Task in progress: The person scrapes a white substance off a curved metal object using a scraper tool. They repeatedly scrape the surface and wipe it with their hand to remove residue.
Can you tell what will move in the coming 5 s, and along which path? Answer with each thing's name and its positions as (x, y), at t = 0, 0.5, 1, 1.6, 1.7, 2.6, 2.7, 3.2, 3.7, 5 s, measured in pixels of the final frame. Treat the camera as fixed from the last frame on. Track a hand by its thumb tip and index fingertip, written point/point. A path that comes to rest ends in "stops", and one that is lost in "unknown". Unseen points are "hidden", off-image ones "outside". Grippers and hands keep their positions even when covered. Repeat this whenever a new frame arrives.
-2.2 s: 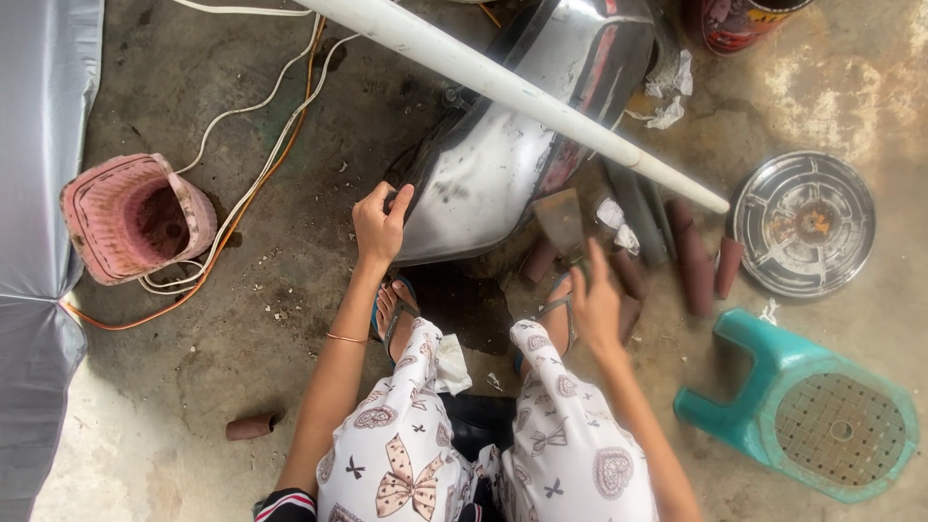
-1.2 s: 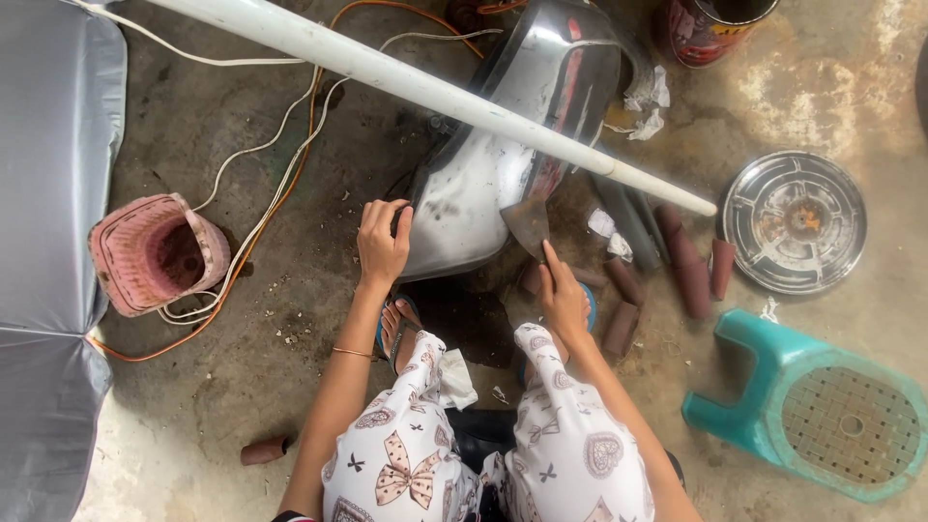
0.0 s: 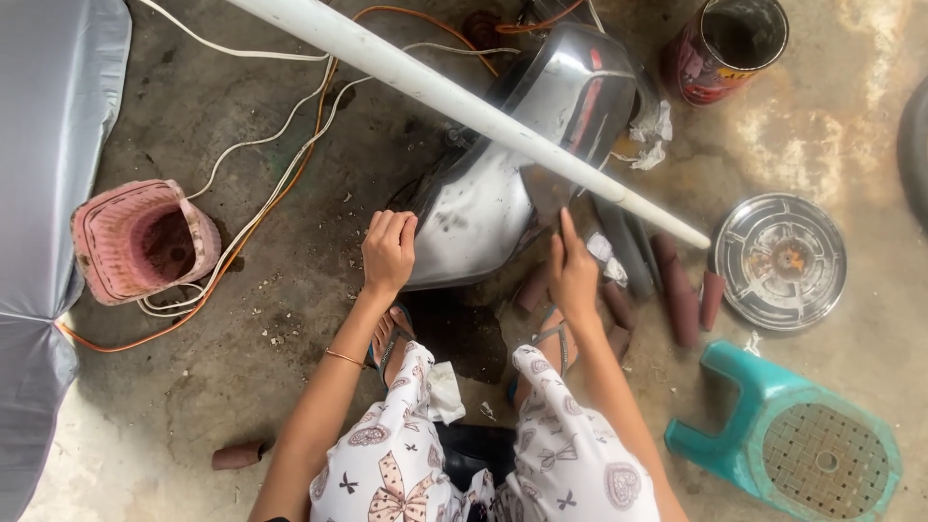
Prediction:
metal scraper with green handle: (551, 202) (552, 205) (547, 206) (546, 197) (536, 222) (541, 220) (536, 230) (556, 175) (533, 234) (556, 180)
right hand: (554, 244)/(560, 214) (552, 243)/(559, 211) (543, 247)/(556, 214) (541, 239)/(555, 206) (535, 263)/(546, 231) (534, 264)/(547, 231) (528, 273)/(541, 241) (546, 211)/(561, 179) (527, 274)/(537, 244) (551, 209)/(563, 182)

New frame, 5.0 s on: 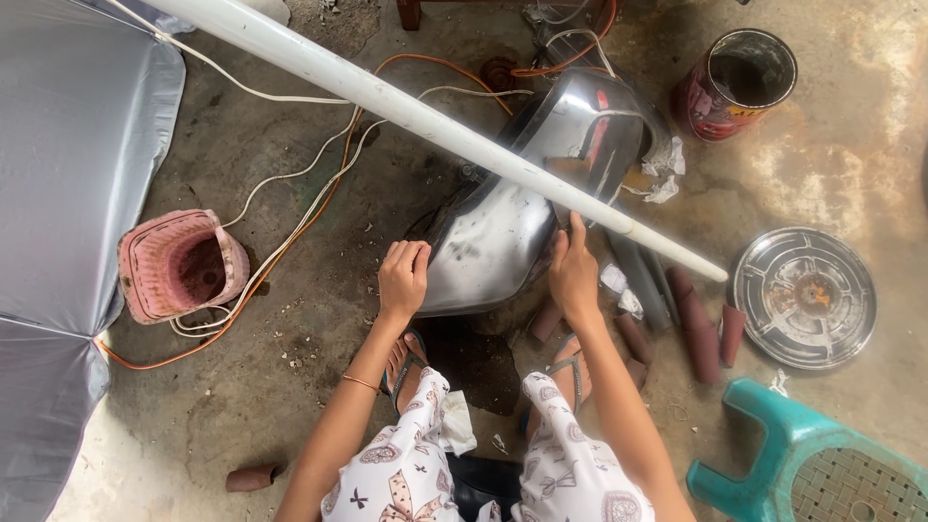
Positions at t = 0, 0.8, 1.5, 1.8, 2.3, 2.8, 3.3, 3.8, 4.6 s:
metal scraper with green handle: (566, 212) (563, 211) (556, 234) (564, 225) (569, 226) (577, 238) (574, 247) (564, 265) (593, 225)
right hand: (561, 239)/(572, 213) (559, 239)/(570, 213) (551, 275)/(562, 243) (557, 259)/(568, 228) (563, 257)/(572, 228) (569, 276)/(578, 250) (567, 287)/(574, 262) (557, 298)/(564, 271) (584, 255)/(591, 235)

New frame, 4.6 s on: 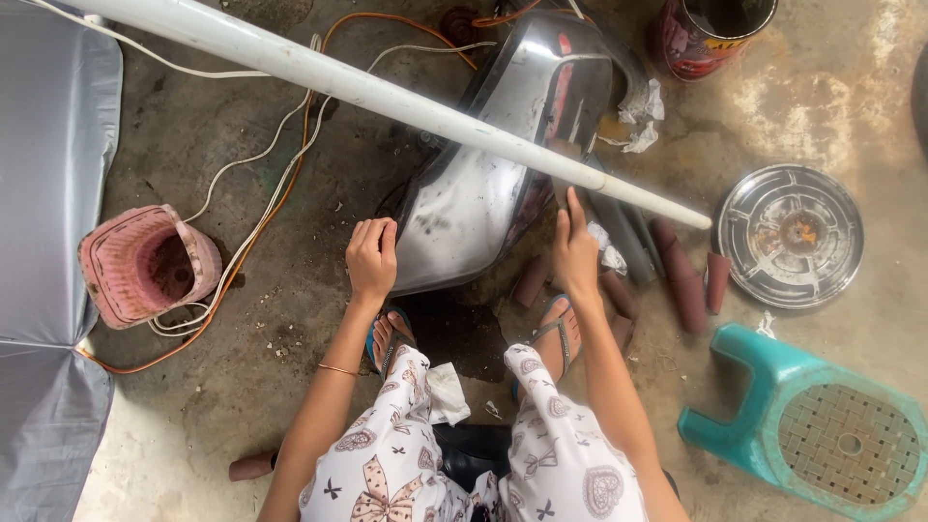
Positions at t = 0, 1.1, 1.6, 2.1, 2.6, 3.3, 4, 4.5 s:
metal scraper with green handle: (564, 186) (568, 249) (601, 254) stops
curled piece of brown sandpaper: (619, 294) (619, 294) (624, 311) (629, 324) (567, 265) (482, 269) (494, 285) (556, 228)
left hand: (393, 222)/(396, 232) (403, 223)/(408, 235) (408, 232)/(412, 243) (405, 230)/(409, 241) (405, 230)/(399, 224) (483, 283)/(482, 269) (489, 295)/(478, 284) (459, 261)/(452, 248)
right hand: (560, 216)/(567, 193) (565, 277)/(582, 267) (602, 281)/(615, 267) (592, 304)/(585, 287) (576, 291)/(582, 278) (489, 299)/(496, 277) (486, 303)/(495, 292) (558, 221)/(562, 198)

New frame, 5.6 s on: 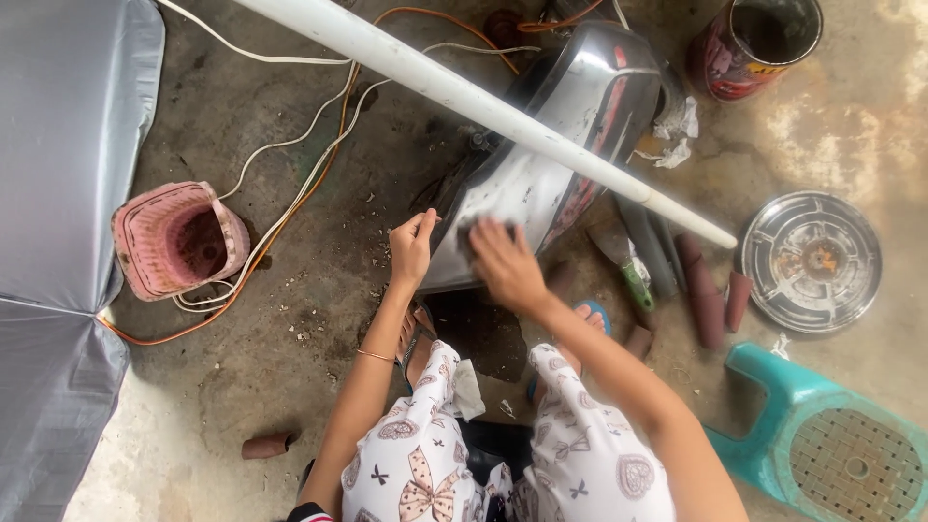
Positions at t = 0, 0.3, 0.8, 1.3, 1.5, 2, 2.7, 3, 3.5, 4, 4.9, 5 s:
curled piece of brown sandpaper: (478, 235) (478, 234) (486, 243) (476, 249) (486, 226) (462, 252) (513, 185) (478, 231) (479, 222) (475, 229) (469, 249) (495, 206)
left hand: (430, 213)/(441, 228) (431, 211)/(447, 220) (415, 208)/(435, 202) (427, 212)/(446, 216) (426, 210)/(441, 224) (419, 208)/(430, 231) stops
right hand: (474, 257)/(471, 226) (464, 259)/(464, 227) (449, 286)/(474, 231) (441, 294)/(465, 237) (447, 273)/(469, 217) (443, 303)/(452, 246) (467, 231)/(492, 178) (449, 282)/(463, 222) (450, 276)/(464, 214) (449, 282)/(462, 224) (448, 297)/(457, 239) (456, 265)/(474, 207)

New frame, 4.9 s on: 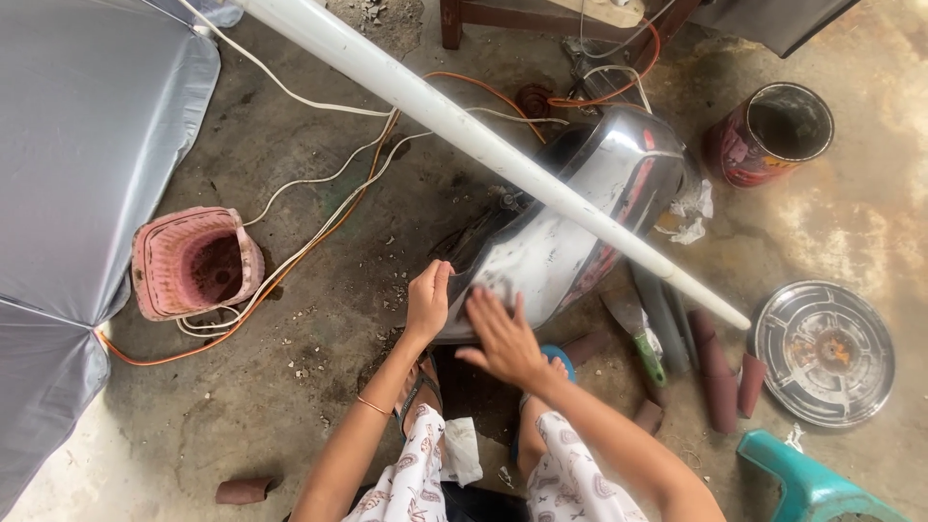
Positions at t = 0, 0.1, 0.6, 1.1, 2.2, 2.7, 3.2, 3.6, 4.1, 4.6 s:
curled piece of brown sandpaper: (483, 304) (512, 265) (529, 246) (523, 255) (479, 309) (476, 314) (476, 316) (482, 302) (479, 306) (477, 311)
right hand: (457, 351)/(472, 294) (469, 319)/(492, 264) (479, 294)/(510, 240) (480, 303)/(512, 249) (454, 358)/(470, 298) (456, 368)/(463, 305) (456, 369)/(464, 308) (456, 356)/(470, 291) (458, 359)/(471, 295) (455, 361)/(467, 303)

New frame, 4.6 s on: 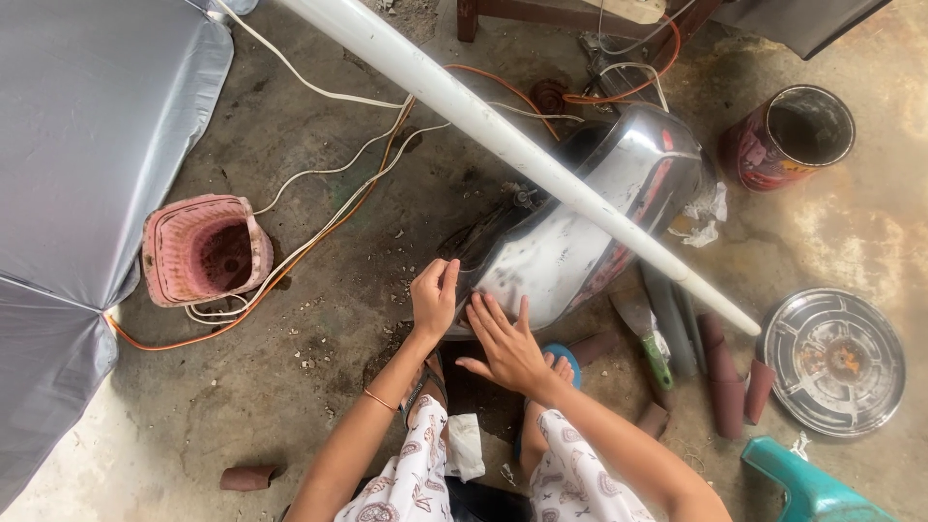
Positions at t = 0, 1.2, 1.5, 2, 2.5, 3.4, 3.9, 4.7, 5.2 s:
curled piece of brown sandpaper: (483, 309) (527, 262) (492, 296) (501, 287) (513, 269) (493, 302) (499, 292) (491, 305) (496, 303)
right hand: (459, 358)/(473, 300) (486, 311)/(511, 258) (465, 345)/(478, 288) (472, 338)/(487, 281) (478, 320)/(498, 264) (470, 350)/(482, 294) (474, 342)/(486, 288) (463, 354)/(483, 296) (466, 349)/(488, 293)

